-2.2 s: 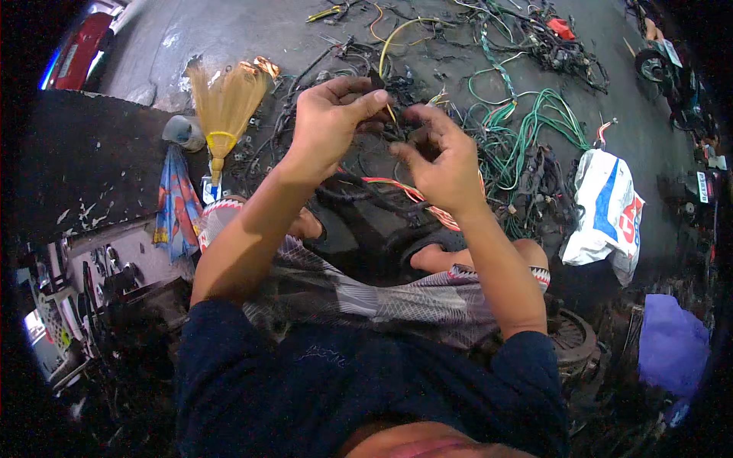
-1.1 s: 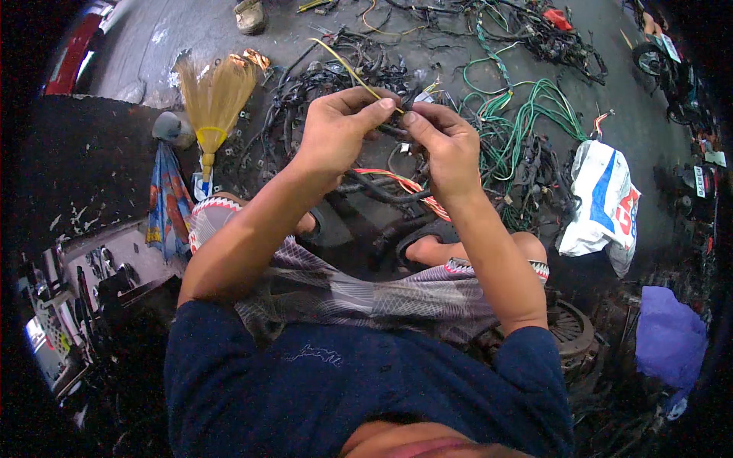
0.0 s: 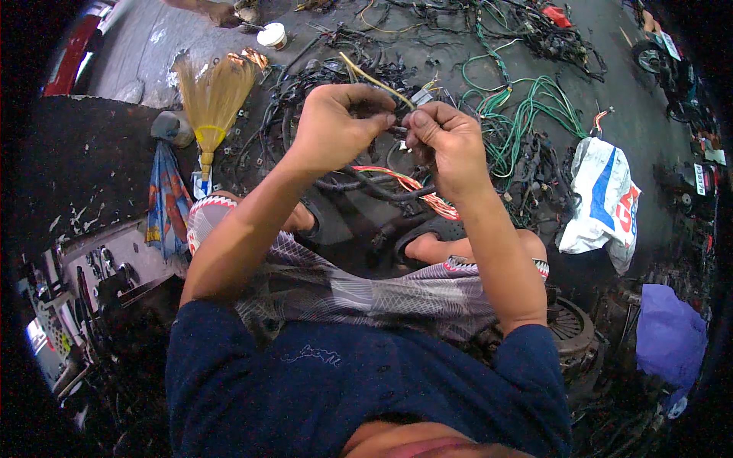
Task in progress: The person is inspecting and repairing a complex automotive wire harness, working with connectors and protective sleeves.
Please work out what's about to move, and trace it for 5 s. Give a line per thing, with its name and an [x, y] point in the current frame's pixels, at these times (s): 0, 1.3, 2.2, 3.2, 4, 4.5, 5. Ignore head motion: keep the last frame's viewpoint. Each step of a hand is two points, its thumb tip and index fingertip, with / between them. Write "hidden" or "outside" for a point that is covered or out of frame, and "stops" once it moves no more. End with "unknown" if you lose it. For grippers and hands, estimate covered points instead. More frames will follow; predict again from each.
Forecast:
single thin yellow wire: [378, 82] [368, 129] hidden [410, 56] [406, 145] [435, 167] [386, 109]
short black sleeve piece: [401, 126] [391, 110] [400, 111] [453, 91] [395, 123] [452, 111] [454, 65]
left hand: [388, 121]/[390, 104] [382, 95]/[378, 98] [380, 122]/[380, 114] [354, 91]/[356, 84] [388, 142]/[396, 134] [404, 173]/[403, 173] [354, 112]/[345, 94]
right hand: [411, 113]/[405, 122] [387, 138]/[393, 126] [389, 140]/[384, 144] [457, 97]/[453, 91] [403, 117]/[384, 124] [443, 96]/[452, 90] [462, 82]/[470, 74]

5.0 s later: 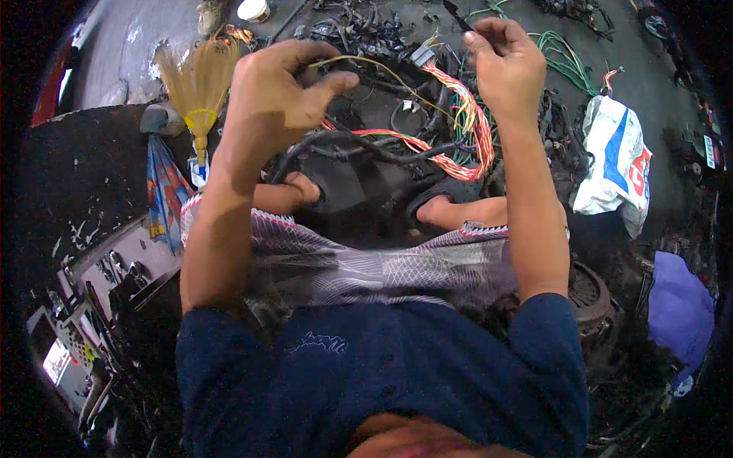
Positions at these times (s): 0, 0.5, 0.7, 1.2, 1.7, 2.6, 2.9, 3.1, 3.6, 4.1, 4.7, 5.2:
single thin yellow wire: [384, 69] [411, 80] [408, 80] [536, 94] [545, 99] stops
wire harness with orange wires and gray connector: [441, 160] [441, 160] [441, 160] [441, 160] [441, 160] [443, 172] [469, 188] [494, 209] [463, 213] [445, 185] [462, 182] [450, 179]
long black corrugated sleeve: [438, 114] [438, 114] [438, 114] [438, 114] [438, 114] [434, 112] [446, 111] [525, 123] [310, 49] [303, 37] [418, 32] [382, 56]
bunch of yellow wires: hidden hidden hidden hidden hidden hidden hidden hidden [394, 74] [403, 87] [414, 105] [413, 97]
left hand: [346, 75]/[334, 56] [355, 71]/[350, 51] [352, 70]/[346, 52] [361, 53]/[332, 3] [382, 65]/[363, 22] [408, 97]/[383, 59] [408, 126]/[424, 75] [404, 77]/[412, 55] [349, 19]/[355, 34] [358, 35]/[357, 25] [406, 86]/[383, 70] [403, 107]/[392, 83]
right hand: [468, 34]/[476, 25] [450, 51]/[441, 35] [439, 53]/[426, 39] [536, 32]/[535, 30] [439, 107]/[438, 98] [436, 75]/[426, 72] [431, 84]/[410, 65] [420, 80]/[400, 60] [396, 87]/[394, 77] [397, 90]/[398, 81] [412, 74]/[417, 58] [413, 81]/[420, 78]

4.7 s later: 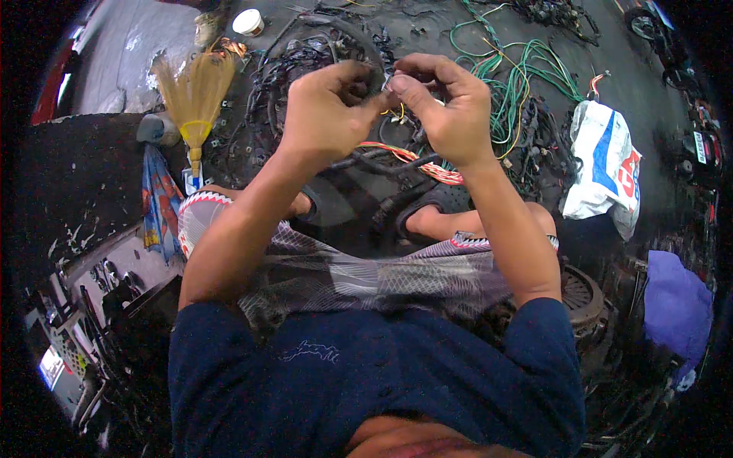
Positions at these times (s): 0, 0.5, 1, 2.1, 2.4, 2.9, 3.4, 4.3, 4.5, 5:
wire harness with orange wires and gray connector: [433, 169] [426, 171] [412, 168] [436, 166] [409, 158] [394, 150] [423, 158] [427, 164] [422, 160] [435, 163]
long black corrugated sleeve: [361, 37] [349, 57] [344, 69] [379, 74] [351, 63] [330, 62] [353, 55] [425, 43] [391, 35] [430, 17]
bunch of yellow wires: [399, 113] [398, 107] [385, 119] [361, 137] [372, 135] [390, 133] [400, 126] [412, 117] [418, 116] [414, 122]
left hand: [391, 96]/[370, 81] [389, 116]/[378, 93] [396, 101]/[378, 69] [390, 112]/[388, 79] [380, 93]/[376, 70] [382, 84]/[378, 73] [382, 85]/[381, 88] [342, 57]/[334, 58] [318, 45]/[303, 44] [323, 64]/[318, 44]
right hand: [396, 84]/[401, 70] [398, 91]/[405, 88] [393, 107]/[401, 99] [395, 97]/[395, 100] [398, 90]/[376, 88] [396, 82]/[383, 95] [401, 82]/[405, 76] [429, 78]/[446, 79] [409, 76]/[422, 69] [399, 85]/[396, 81]

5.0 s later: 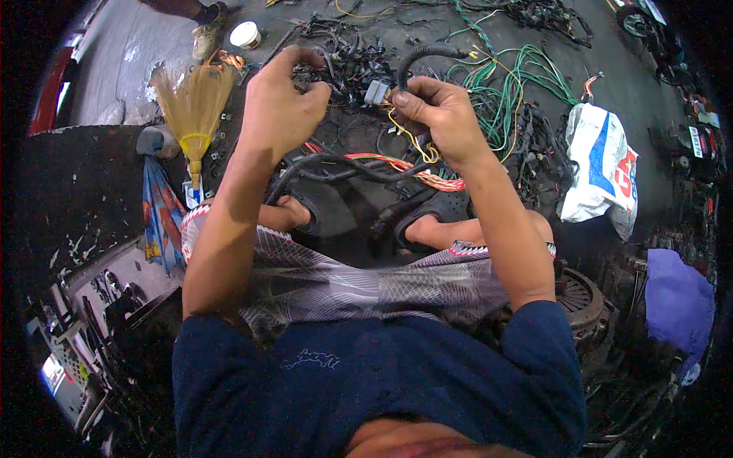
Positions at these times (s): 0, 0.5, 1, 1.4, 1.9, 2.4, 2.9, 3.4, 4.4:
wire harness with orange wires and gray connector: [428, 179] [423, 178] [426, 176] [419, 172] [440, 183] [435, 188] [386, 169] [421, 179] [402, 177]
long black corrugated sleeve: [415, 55] [388, 81] [384, 85] [390, 93] [372, 104] [400, 90] [376, 106] [402, 101] [374, 86]
bunch of yellow wires: [410, 135] [423, 62] [384, 107] [326, 101] [359, 62] [373, 136] [370, 114] [370, 155] [359, 132]
left hand: [320, 80]/[315, 60] [367, 90]/[379, 91] [378, 120]/[365, 106] [381, 124]/[367, 112] [386, 122]/[371, 105] [370, 112]/[372, 89] [352, 86]/[348, 73] [377, 124]/[369, 124] [352, 73]/[342, 68]
right hand: [394, 99]/[391, 95] [366, 146]/[359, 142] [390, 106]/[390, 97] [391, 105]/[399, 107] [385, 117]/[382, 113] [418, 93]/[416, 98] [392, 131]/[394, 124] [411, 102]/[412, 97] [400, 130]/[408, 132]

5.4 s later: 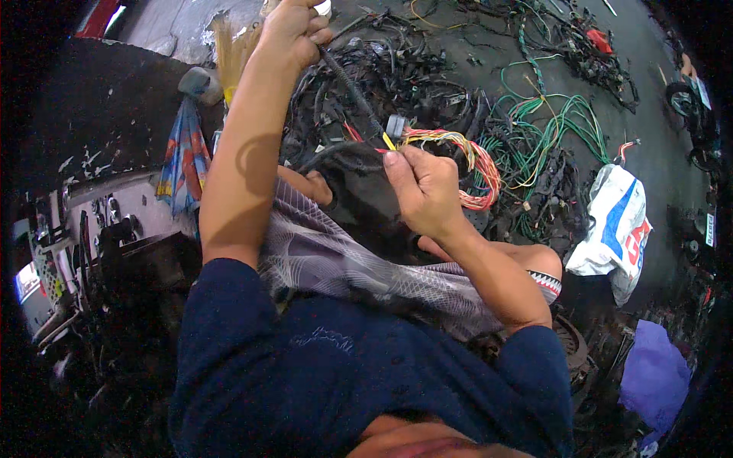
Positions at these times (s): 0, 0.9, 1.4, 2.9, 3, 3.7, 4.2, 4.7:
wire harness with orange wires and gray connector: [472, 189] [491, 175] [497, 166] [461, 196] [462, 201] [443, 208] [440, 211] [427, 200]
long black corrugated sleeve: [349, 87] [418, 77] [405, 82] [441, 107] [437, 89] [417, 78] hidden hidden
bunch of yellow wires: [389, 142] [430, 119] [427, 118] [462, 79] [438, 56] [455, 67] [433, 62] [384, 86]
left hand: outside [399, 39]/[412, 51] [388, 46]/[351, 5] [448, 140]/[435, 130] [436, 102]/[433, 100] [414, 84]/[405, 69] [403, 67]/[391, 58] [365, 82]/[361, 73]
right hand: [387, 157]/[400, 180] [426, 132]/[424, 144] [435, 118]/[431, 124] [467, 104]/[492, 66] [481, 99]/[515, 59] [492, 142]/[497, 132] [368, 221]/[375, 207] [366, 218]/[375, 203]

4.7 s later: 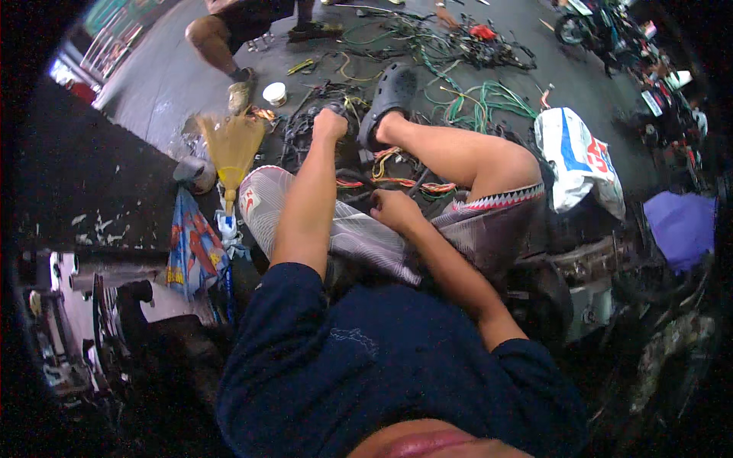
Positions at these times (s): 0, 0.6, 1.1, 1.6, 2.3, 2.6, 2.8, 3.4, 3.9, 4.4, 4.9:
wire harness with orange wires and gray connector: [412, 183] [358, 183] [442, 160] [442, 161] [378, 177] [397, 174] [407, 170] [452, 136] [426, 146] [437, 148] [437, 141]
long black corrugated sleeve: hidden [329, 179] hidden hidden [364, 149] [384, 110] [398, 116] [404, 139] [410, 107] [393, 115] [324, 59]
bunch of yellow wires: [349, 118] [325, 153] [326, 163] [323, 163] [351, 114] [408, 78] [425, 68] [392, 121] [388, 83] [469, 32] [482, 57]
left hand: [336, 120]/[330, 118] [326, 167]/[320, 170] [324, 176]/[322, 182] [322, 185]/[323, 196] [355, 145]/[351, 144] [389, 106]/[375, 111] [393, 117]/[382, 132] [400, 145]/[406, 152] [409, 114]/[414, 123] [405, 125]/[397, 129] [333, 59]/[322, 61]
right hand: [373, 211]/[375, 200] [340, 238]/[342, 227] [330, 244]/[332, 232] [318, 257]/[323, 249] [387, 136]/[385, 142] [412, 71]/[401, 73] [424, 68]/[418, 73] [398, 116]/[398, 115] [395, 74]/[399, 75] [476, 35]/[473, 41] [486, 51]/[476, 49]

